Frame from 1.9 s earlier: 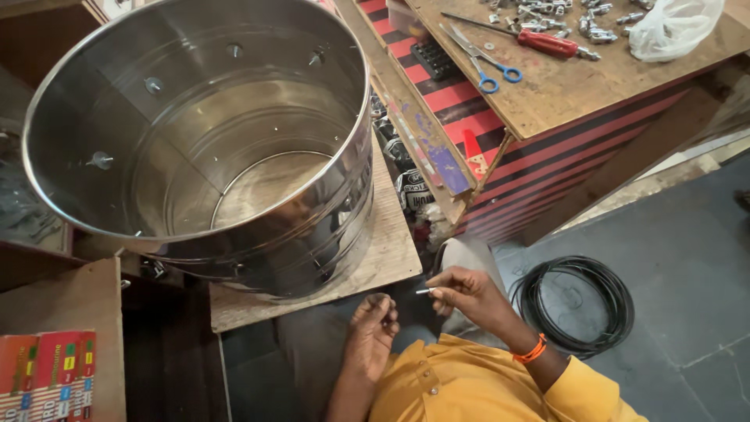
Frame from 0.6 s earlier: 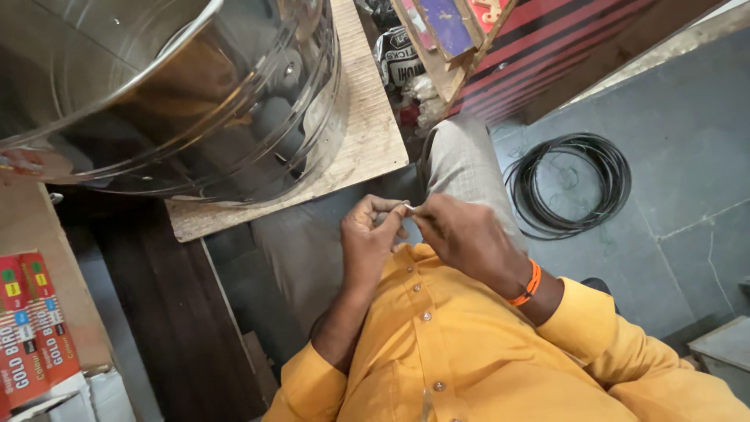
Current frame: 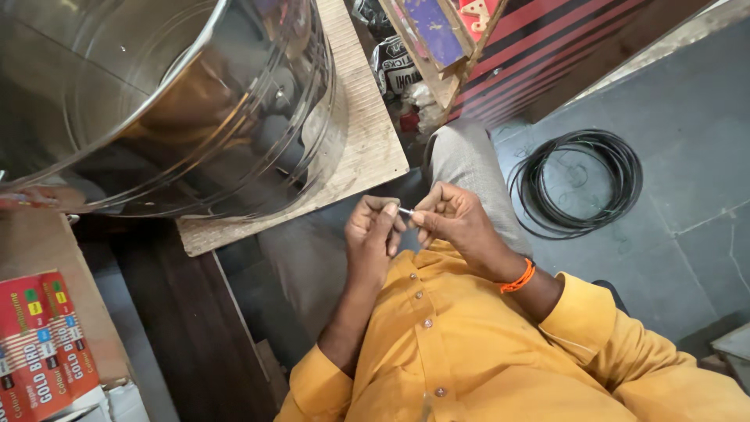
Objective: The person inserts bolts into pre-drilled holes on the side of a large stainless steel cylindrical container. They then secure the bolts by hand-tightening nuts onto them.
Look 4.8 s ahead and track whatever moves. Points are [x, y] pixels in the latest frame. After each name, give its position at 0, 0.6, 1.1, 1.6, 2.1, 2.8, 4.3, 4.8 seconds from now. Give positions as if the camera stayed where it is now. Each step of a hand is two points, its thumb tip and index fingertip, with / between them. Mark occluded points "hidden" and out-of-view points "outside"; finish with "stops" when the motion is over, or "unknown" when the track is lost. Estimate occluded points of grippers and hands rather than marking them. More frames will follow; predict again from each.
silver metal lug bolt: [405, 211] [412, 211] [416, 214] [412, 217] [344, 149] [284, 84] [306, 46] [300, 51]
flat silver washer: hidden hidden [354, 238] [359, 239] [330, 247] hidden hidden hidden
small metal nut: hidden hidden [372, 231] [378, 234] [347, 235] hidden hidden hidden
left hand: [394, 208]/[394, 206] [393, 211]/[406, 210] [352, 240]/[362, 201] [376, 241]/[372, 207] [346, 240]/[346, 220] outside/[9, 235] [208, 132]/[239, 148] [322, 182]/[333, 182]
right hand: [419, 214]/[422, 214] [426, 218]/[416, 192] [430, 217]/[420, 207] [425, 222]/[417, 211] [363, 158]/[354, 142] [289, 103]/[291, 75] [324, 79]/[324, 28] [338, 233]/[328, 208]

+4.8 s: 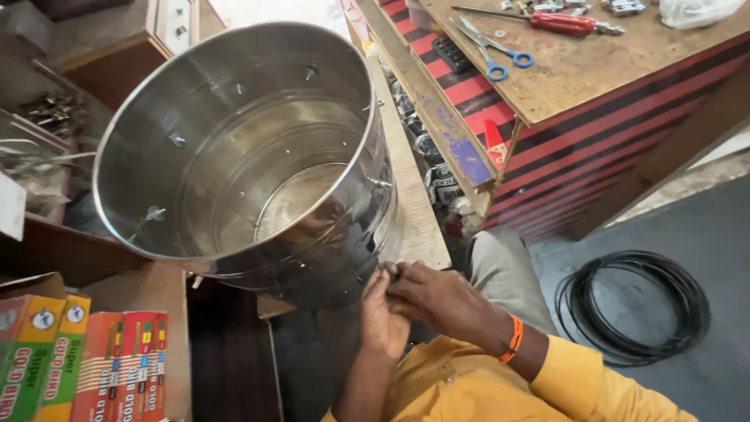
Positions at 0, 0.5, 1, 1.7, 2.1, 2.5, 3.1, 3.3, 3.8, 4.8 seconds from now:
left hand: [385, 270]/[393, 271] [401, 266]/[409, 261] [327, 173]/[320, 171] [350, 194]/[351, 181] [352, 200]/[356, 190] [351, 202]/[353, 187] [350, 202]/[354, 190] [352, 200]/[353, 191] [352, 198]/[357, 194] [354, 195]/[361, 182]
right hand: [397, 312]/[390, 291] [436, 259]/[433, 251] [422, 203]/[419, 192] [376, 195]/[379, 186] [375, 195]/[379, 187] [372, 197]/[379, 189] [377, 198]/[384, 188] [378, 196]/[384, 186] [375, 199]/[380, 199] [376, 195]/[379, 194]

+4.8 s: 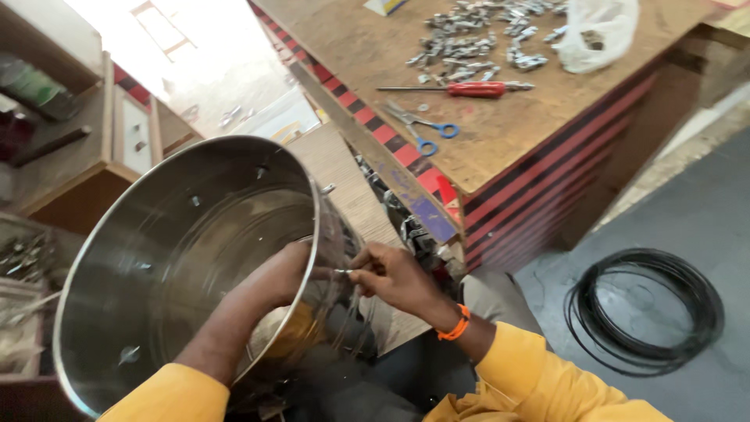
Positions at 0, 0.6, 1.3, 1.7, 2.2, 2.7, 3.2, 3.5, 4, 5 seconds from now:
left hand: [333, 279]/[337, 262] [340, 267]/[341, 259] [338, 267]/[330, 259] [310, 251]/[325, 246] [331, 271]/[334, 261] [322, 261]/[331, 253] [324, 263]/[327, 257] [330, 280]/[335, 266] [338, 278]/[347, 263] [342, 279]/[345, 265]

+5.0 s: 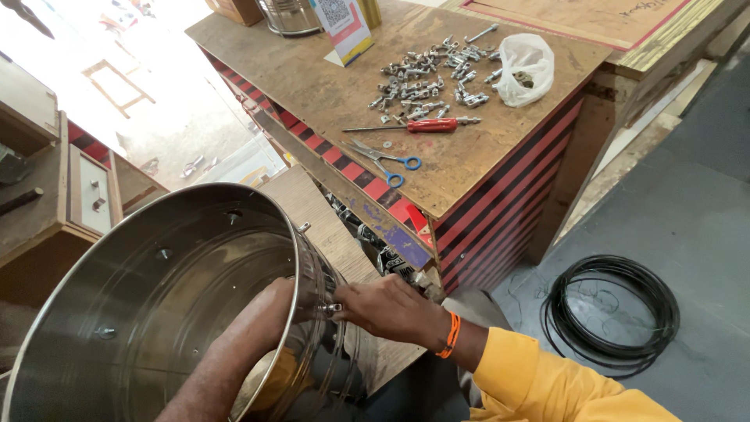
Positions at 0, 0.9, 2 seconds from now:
right hand: [336, 320]/[347, 300] [336, 304]/[351, 306] [336, 310]/[357, 306]

